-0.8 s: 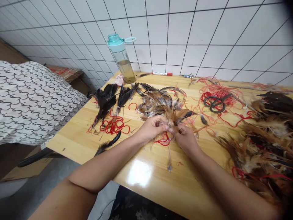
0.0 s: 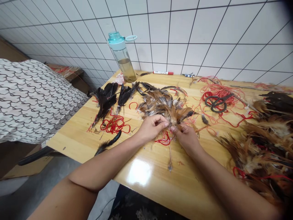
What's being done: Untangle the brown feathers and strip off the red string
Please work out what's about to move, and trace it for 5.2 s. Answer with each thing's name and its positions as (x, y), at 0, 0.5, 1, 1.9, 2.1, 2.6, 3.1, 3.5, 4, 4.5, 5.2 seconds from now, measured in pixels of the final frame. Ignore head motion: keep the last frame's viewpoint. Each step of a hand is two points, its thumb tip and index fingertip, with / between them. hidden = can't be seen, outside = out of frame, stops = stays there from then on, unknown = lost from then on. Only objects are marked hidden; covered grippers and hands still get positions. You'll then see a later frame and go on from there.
left hand: (169, 124)/(168, 126) (172, 126)/(168, 125) (171, 124)/(168, 125) (154, 121)/(159, 122) (155, 116)/(157, 118) (166, 119)/(160, 119) (169, 121)/(164, 123) (151, 111)/(152, 107) (151, 119)/(152, 120) (159, 120)/(156, 122) (170, 126)/(166, 125)

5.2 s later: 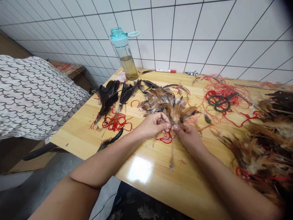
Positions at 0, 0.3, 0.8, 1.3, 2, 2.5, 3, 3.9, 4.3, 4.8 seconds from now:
bunch of brown feathers: (180, 115) (178, 116) (176, 117) (175, 119) (174, 118) (174, 116) (184, 110) (185, 110) (183, 110) (180, 112)
short red string: (166, 139) (166, 139) (166, 139) (166, 139) (166, 139) (166, 139) (166, 139) (168, 136) (164, 126) (161, 123)
left hand: (173, 125)/(168, 124) (171, 126)/(167, 125) (174, 127)/(168, 127) (175, 131)/(173, 131) (176, 131)/(171, 134) (176, 128)/(173, 129) (151, 111)/(154, 112) (164, 137)/(164, 138) (163, 126)/(161, 125) (163, 120)/(161, 118)
right hand: (172, 126)/(173, 131) (171, 127)/(176, 133) (171, 128)/(173, 135) (168, 133)/(173, 137) (169, 131)/(173, 139) (170, 129)/(173, 136) (180, 121)/(180, 128) (180, 121)/(182, 128) (179, 121)/(180, 129) (179, 122)/(180, 130)

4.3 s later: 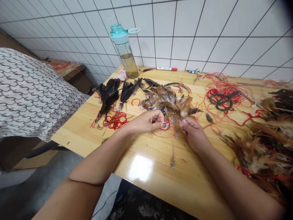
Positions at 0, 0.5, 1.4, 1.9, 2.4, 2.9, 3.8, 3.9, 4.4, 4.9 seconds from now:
bunch of brown feathers: (185, 109) (181, 111) (176, 113) (182, 110) (186, 108) (182, 109) stops
short red string: (165, 125) (162, 122) (168, 127) (169, 123) (158, 116) (169, 117) (135, 108) stops
left hand: (164, 125)/(162, 124) (164, 119)/(162, 116) (168, 123)/(168, 121) (165, 120)/(166, 115) (148, 108)/(149, 109) (169, 120)/(173, 114) (132, 104)/(135, 101) (143, 112)/(147, 112) (153, 114)/(154, 116) (143, 120)/(145, 122)
right hand: (181, 120)/(181, 128) (180, 120)/(181, 129) (177, 124)/(180, 132) (181, 121)/(185, 127) (184, 119)/(188, 124) (180, 121)/(183, 126) (181, 122)/(185, 126) stops

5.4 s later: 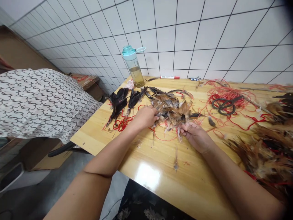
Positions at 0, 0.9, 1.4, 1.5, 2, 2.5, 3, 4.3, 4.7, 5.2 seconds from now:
bunch of brown feathers: (183, 112) (185, 114) (185, 115) (185, 115) (184, 116) (185, 117) (185, 114) (181, 118) (180, 118) (188, 115)
left hand: (158, 117)/(156, 116) (161, 112)/(160, 113) (179, 125)/(181, 128) (180, 124)/(182, 127) (177, 124)/(177, 125) (179, 124)/(181, 122) (160, 112)/(162, 113) (174, 127)/(172, 128) (177, 129)/(174, 130) (167, 126)/(166, 126)
right hand: (184, 124)/(188, 131) (184, 123)/(188, 130) (181, 122)/(183, 129) (179, 123)/(182, 130) (178, 125)/(179, 131) (176, 127)/(179, 133) (182, 125)/(181, 132) (178, 128)/(177, 134) (176, 130)/(178, 136) (182, 122)/(182, 128)

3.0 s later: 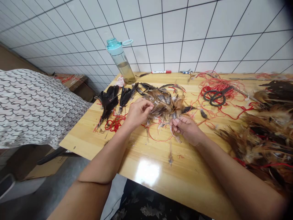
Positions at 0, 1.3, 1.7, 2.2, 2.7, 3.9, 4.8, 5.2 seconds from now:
bunch of brown feathers: (176, 108) (172, 112) (172, 113) (179, 108) (179, 108) (175, 111) (179, 108) (173, 114)
left hand: (151, 108)/(153, 109) (166, 122)/(164, 123) (169, 124)/(166, 125) (160, 122)/(159, 122) (157, 119)/(157, 118) (169, 120)/(167, 121) (162, 117)/(166, 117) (171, 125)/(170, 128)
right hand: (173, 119)/(174, 126) (171, 122)/(171, 129) (169, 124)/(171, 131) (173, 117)/(174, 122) (172, 117)/(173, 124) (168, 123)/(168, 127) (173, 118)/(174, 123) (167, 125)/(171, 132)

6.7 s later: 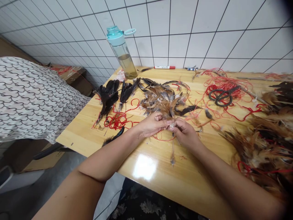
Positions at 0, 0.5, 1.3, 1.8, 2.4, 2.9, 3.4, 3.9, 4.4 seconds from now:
bunch of brown feathers: (168, 110) (168, 109) (174, 111) (176, 113) (177, 107) (155, 99) (160, 91) (146, 100) (172, 90)
left hand: (176, 123)/(175, 121) (175, 120)/(173, 120) (175, 123)/(175, 121) (175, 123)/(177, 121) (137, 113)/(140, 115) (141, 112)/(143, 114) (133, 101)/(133, 99) (139, 109)/(142, 109) (135, 102)/(137, 100)
right hand: (169, 127)/(170, 131) (170, 126)/(170, 130) (170, 125)/(172, 130) (173, 124)/(174, 132) (175, 122)/(180, 127) (154, 116)/(160, 118) (154, 104)/(160, 109) (142, 115)/(150, 119) (169, 100)/(176, 105)

